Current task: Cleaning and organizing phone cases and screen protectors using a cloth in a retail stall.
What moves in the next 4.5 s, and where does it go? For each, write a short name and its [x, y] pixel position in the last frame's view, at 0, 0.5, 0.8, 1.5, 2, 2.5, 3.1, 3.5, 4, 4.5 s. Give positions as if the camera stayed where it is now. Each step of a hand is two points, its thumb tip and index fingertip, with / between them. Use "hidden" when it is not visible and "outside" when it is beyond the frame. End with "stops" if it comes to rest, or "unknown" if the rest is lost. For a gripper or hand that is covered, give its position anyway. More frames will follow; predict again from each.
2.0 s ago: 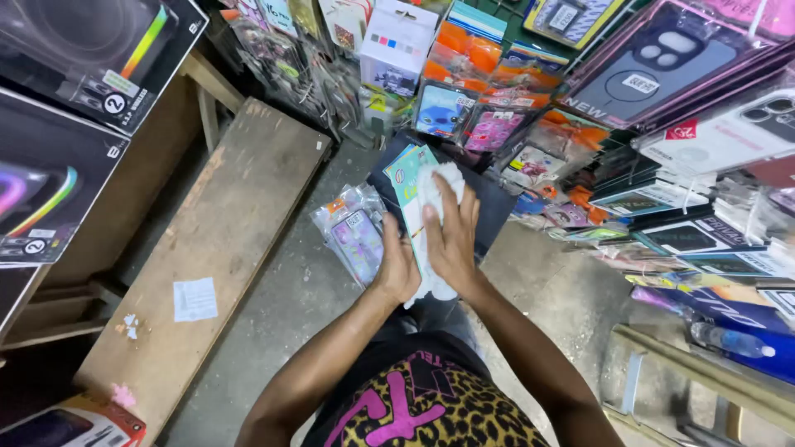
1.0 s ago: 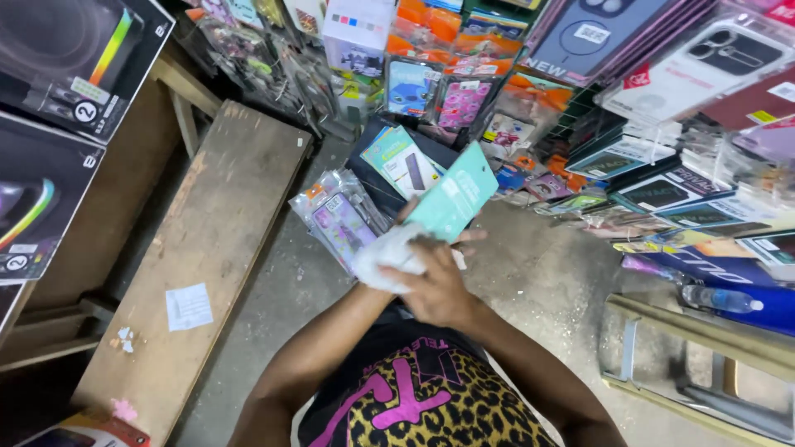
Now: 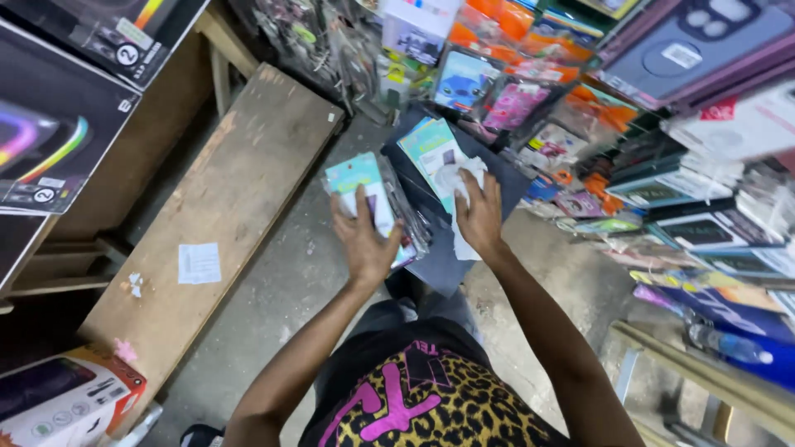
white cloth: [465, 199] [467, 202] [467, 234] [499, 253] [453, 273] [467, 213] [488, 224] [512, 202] [510, 243] [469, 228]
teal screen protector pack: [365, 205] [355, 202] [386, 219] [386, 219] [386, 219] hidden hidden hidden hidden hidden
teal screen protector pack: [441, 161] [452, 169] [454, 185] [506, 209] [383, 187] [373, 209] [380, 214] [380, 214] [380, 214] hidden
teal screen protector pack: hidden hidden hidden [454, 175] [454, 175] [454, 175] [477, 184] [490, 264] [504, 248] [379, 204]
left hand: [406, 228]/[363, 186] [413, 213]/[377, 175] [423, 157]/[414, 151] [492, 226]/[509, 196] [428, 190]/[363, 167] [398, 222]/[342, 193] [438, 210]/[393, 169] [476, 224]/[488, 233] [516, 239]/[523, 210] [413, 196]/[345, 179]
right hand: [458, 192]/[459, 171] [445, 217]/[477, 167] [447, 264]/[478, 198] [509, 236]/[525, 202] [454, 239]/[460, 222] [447, 224]/[474, 176] [467, 240]/[507, 188] [493, 227]/[509, 195] [501, 244]/[510, 219] [472, 218]/[479, 198]

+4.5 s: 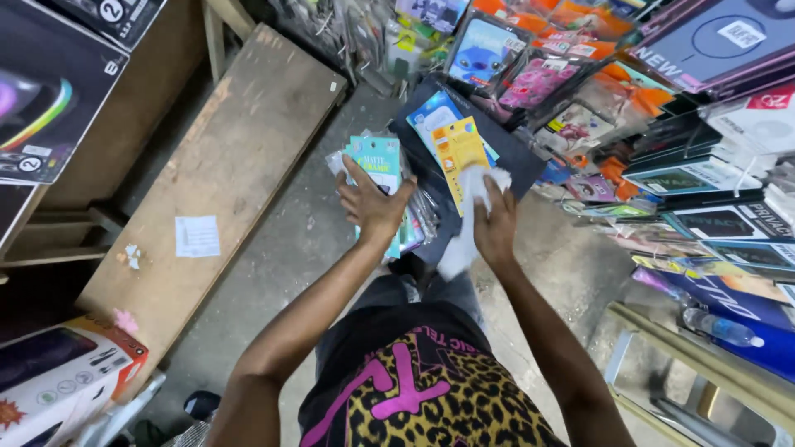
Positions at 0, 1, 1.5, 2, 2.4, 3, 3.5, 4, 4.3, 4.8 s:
white cloth: [472, 211] [506, 288] [488, 271] [472, 203] [473, 164] [467, 243] [527, 200] [560, 257] [477, 310] [474, 193]
yellow screen protector pack: [462, 159] [515, 224] [510, 195] [369, 177] [375, 183] [371, 187] [379, 202] stops
blue screen protector pack: [435, 122] [435, 122] [435, 122] [435, 122] [435, 122] [508, 164] [508, 217] [540, 266] [504, 214] [379, 178]
left hand: [415, 177]/[343, 157] [500, 216]/[492, 181] [535, 218]/[561, 204] [410, 178]/[347, 138] [409, 191]/[350, 147] [412, 191]/[357, 151] [517, 218]/[504, 201] [536, 254]/[567, 232] [517, 225]/[498, 181] [413, 197]/[374, 152]
right hand: [475, 200]/[484, 179] [551, 233]/[542, 217] [484, 273]/[496, 237] [478, 188]/[478, 163] [449, 189]/[470, 138] [526, 220]/[506, 205] [503, 221]/[537, 193] [549, 273]/[566, 244] [475, 276]/[477, 267] [446, 200]/[477, 156]

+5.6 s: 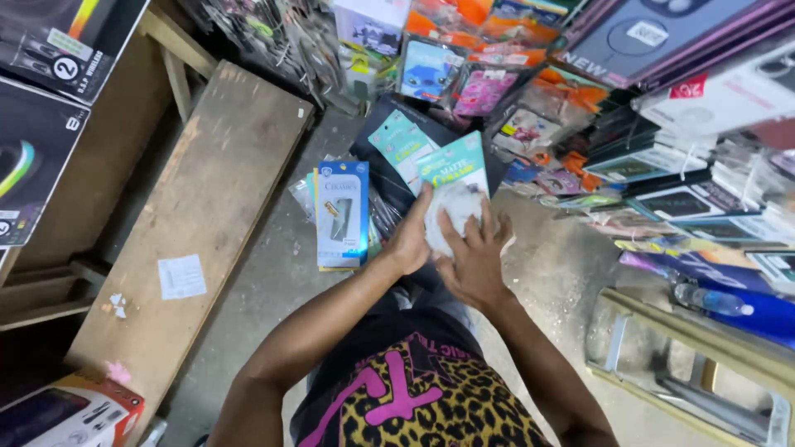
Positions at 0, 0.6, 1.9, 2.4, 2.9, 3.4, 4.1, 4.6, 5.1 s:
white cloth: [455, 217] [473, 240] [428, 202] [460, 245] [488, 240] [491, 294] [423, 290] [426, 184] [452, 194]
teal pack with blue phone picture: [453, 180] [456, 246] [331, 209] [340, 224] [340, 224] [340, 224] [340, 224] hidden hidden
teal screen protector pack: [404, 147] [404, 147] [404, 147] [431, 205] [464, 211] [450, 222] [384, 226] [336, 216] [345, 219]
teal screen protector pack: hidden hidden [402, 152] [402, 152] [402, 152] [402, 152] [402, 152] [402, 152] [418, 162]
left hand: [424, 182]/[452, 187] [456, 259]/[454, 244] [370, 203]/[306, 168] [416, 199]/[387, 177] [433, 206]/[450, 219] [431, 177]/[412, 147] [372, 179]/[375, 160] [369, 190]/[311, 158] [392, 173]/[354, 140]
right hand: [437, 256]/[437, 214] [480, 224]/[487, 212] [419, 224]/[431, 177] [454, 277]/[478, 212] [490, 233]/[508, 196] [526, 307]/[497, 282] [413, 325]/[406, 299] [400, 199]/[414, 154] [432, 231]/[456, 171]

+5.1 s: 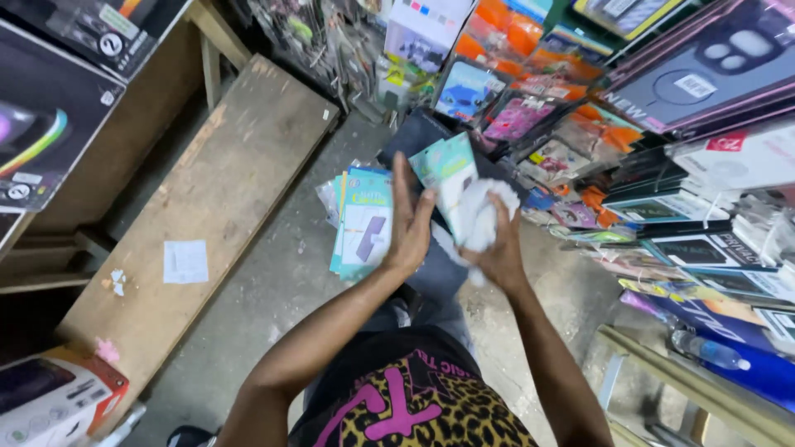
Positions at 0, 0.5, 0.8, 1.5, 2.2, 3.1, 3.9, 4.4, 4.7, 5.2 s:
white cloth: [482, 217] [503, 267] [507, 259] [465, 201] [480, 250] [494, 204] [484, 210] stops
teal screen protector pack: [456, 184] [494, 231] [502, 272] [358, 207] [362, 217] [383, 218] [383, 218] [383, 218] [383, 218] [355, 205]
teal screen protector pack: [426, 161] [426, 161] [426, 161] [426, 161] [477, 222] [513, 313] [669, 258] [690, 208] [643, 168] hidden
stack of plastic-wrapped phone cases: [330, 199] [330, 199] [330, 199] [330, 199] [330, 199] [330, 199] [330, 199] [330, 199] [330, 199] [384, 226]
left hand: [430, 192]/[396, 154] [481, 203]/[477, 217] [519, 244]/[522, 239] [392, 213]/[338, 177] [395, 211]/[345, 172] [465, 238]/[452, 194] [520, 235]/[514, 174] [470, 244]/[480, 214] [452, 255]/[463, 232] [350, 215]/[334, 197]
right hand: [456, 250]/[488, 195] [526, 212]/[516, 212] [511, 241]/[525, 216] [435, 216]/[449, 178] [485, 231]/[497, 219] [491, 204]/[511, 175] [608, 247]/[627, 226] [630, 201]/[643, 196] [623, 159]/[629, 171] [528, 196]/[542, 188]

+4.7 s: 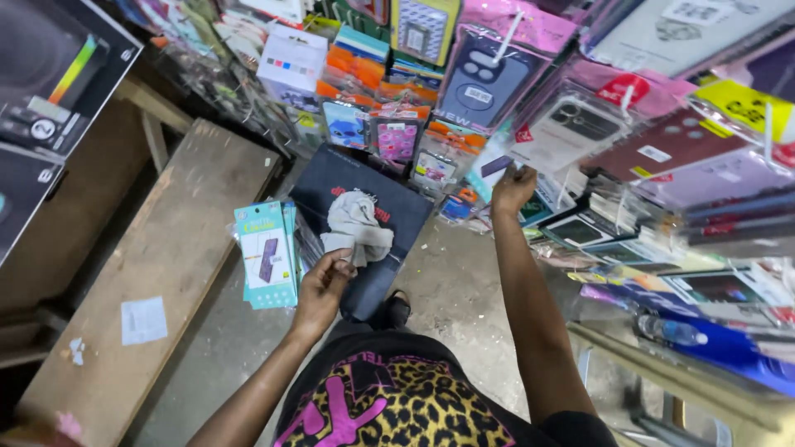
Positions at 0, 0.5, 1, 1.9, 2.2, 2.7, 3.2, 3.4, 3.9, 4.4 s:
teal screen protector pack: [266, 255] [250, 242] [240, 254] [340, 237] [322, 243] [335, 227] [349, 222] [346, 219] [471, 223] [479, 207]
stack of plastic-wrapped phone cases: [306, 246] [290, 259] [264, 262] [295, 222] [281, 232] [308, 221] [315, 214] stops
left hand: [345, 273]/[352, 250] [253, 252]/[233, 239] [226, 248]/[218, 258] [301, 228]/[276, 236] [280, 221]/[270, 219] [341, 194]/[319, 180] [322, 225]/[305, 198] [326, 232]/[317, 197] [449, 242]/[462, 210] [458, 227]/[466, 199]
right hand: [515, 162]/[521, 171] [441, 209]/[454, 200] [272, 235]/[288, 230] [338, 240]/[349, 234] [322, 252]/[337, 236] [330, 227]/[353, 215] [364, 226]/[378, 223] [367, 226]/[368, 217] [482, 234]/[486, 229] [489, 217]/[489, 212]

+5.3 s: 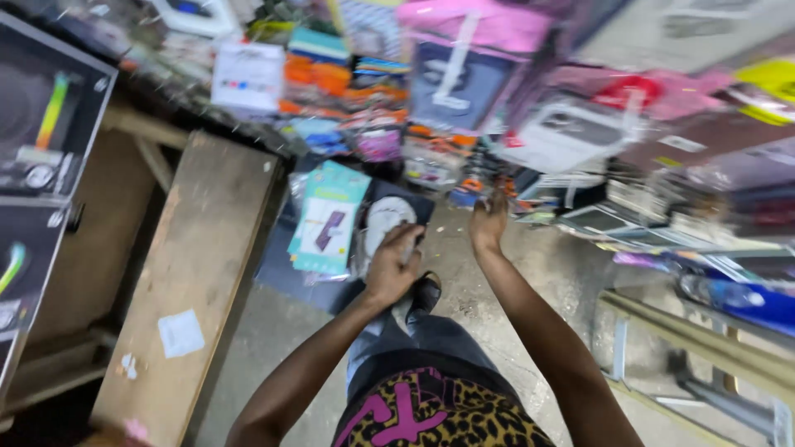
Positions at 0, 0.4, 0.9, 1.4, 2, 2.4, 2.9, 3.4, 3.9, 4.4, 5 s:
teal pack with blue phone picture: hidden hidden hidden [313, 233] [313, 233] [313, 233] [313, 233] [310, 218] [352, 238] [471, 228] [479, 210]
teal screen protector pack: [329, 221] [322, 225] [314, 238] [466, 245] [491, 220] [488, 217] [484, 160] [496, 144] hidden hidden hidden
left hand: [419, 254]/[424, 228] [337, 253]/[299, 231] [307, 257]/[285, 241] [440, 264]/[431, 213] [474, 246]/[483, 207] [470, 244]/[479, 202] [425, 252]/[431, 225] [335, 244]/[285, 223] [335, 263]/[326, 240] [463, 252]/[469, 214] [472, 237]/[477, 195]
right hand: [478, 201]/[492, 186] [364, 259]/[358, 239] [343, 260]/[351, 237] [471, 253]/[478, 238] [492, 231]/[501, 219] [488, 227]/[493, 219] [499, 169]/[499, 172] [388, 255]/[381, 245] [379, 253]/[385, 227] [479, 240]/[493, 221] [485, 222]/[497, 203]

